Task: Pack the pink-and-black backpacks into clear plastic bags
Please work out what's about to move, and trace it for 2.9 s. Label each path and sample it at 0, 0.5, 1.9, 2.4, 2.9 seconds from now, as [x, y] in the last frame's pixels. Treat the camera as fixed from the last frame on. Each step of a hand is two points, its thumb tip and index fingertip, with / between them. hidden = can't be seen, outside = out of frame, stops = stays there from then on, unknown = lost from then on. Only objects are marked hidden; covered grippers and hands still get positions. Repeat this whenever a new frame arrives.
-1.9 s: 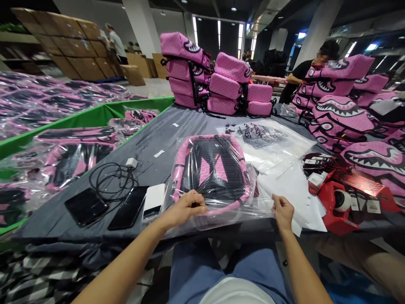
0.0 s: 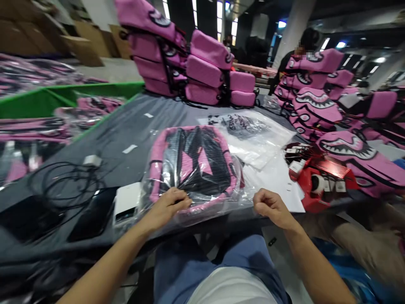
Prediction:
right hand: [253, 205]/[257, 209] [214, 195]/[215, 181] [328, 198]/[324, 205] [321, 194]/[322, 200] [279, 200]/[281, 211]

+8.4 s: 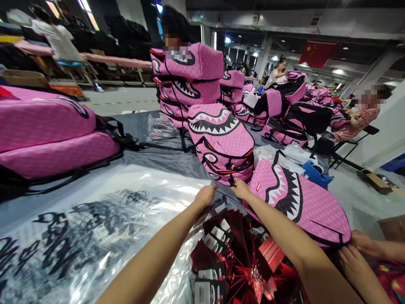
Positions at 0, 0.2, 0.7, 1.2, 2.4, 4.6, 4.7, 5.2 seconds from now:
red and black hang tag set: [221, 220] [222, 204] [223, 205] [225, 201] [224, 203] [221, 205] stops
left hand: [220, 189]/[218, 192] [227, 188]/[225, 187] [228, 187]/[230, 182] [233, 176]/[232, 182] [231, 181]/[233, 183] [231, 185]/[228, 188] stops

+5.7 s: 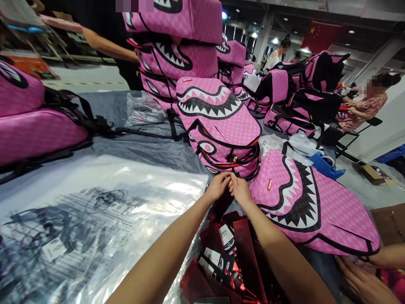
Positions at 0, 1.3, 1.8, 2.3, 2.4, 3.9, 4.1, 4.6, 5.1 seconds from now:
pink shark-mouth backpack: [218, 117] hidden hidden outside stops
red and black hang tag set: [221, 205] hidden hidden hidden hidden [261, 255] stops

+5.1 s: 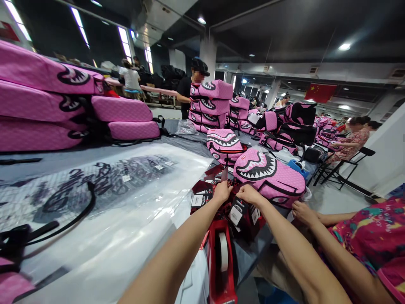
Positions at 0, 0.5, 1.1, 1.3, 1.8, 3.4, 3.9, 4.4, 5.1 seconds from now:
red and black hang tag set: [238, 215] [257, 237] hidden hidden hidden hidden hidden hidden hidden
right hand: [237, 195]/[240, 199] [247, 210]/[246, 208] unknown

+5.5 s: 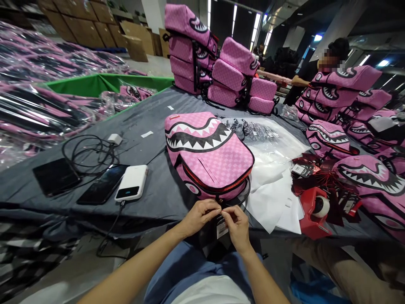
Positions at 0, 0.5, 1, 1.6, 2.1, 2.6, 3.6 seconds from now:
pink shark-mouth backpack: [209, 156] [209, 156] [209, 156] [209, 156] [209, 156] [209, 156] [200, 187]
red and black hang tag set: [221, 230] [217, 229] [213, 229] [214, 231] [213, 236] [197, 245] hidden
left hand: [222, 210]/[221, 216] [221, 210]/[221, 214] [216, 208]/[216, 207] [213, 210]/[212, 211] [213, 215]/[211, 214] [201, 224]/[205, 224] [191, 141]/[184, 156]
right hand: [223, 211]/[221, 215] [221, 211]/[220, 216] [218, 209]/[218, 215] [215, 209]/[212, 218] [213, 215]/[211, 222] [197, 233]/[200, 243] [246, 171]/[247, 169]

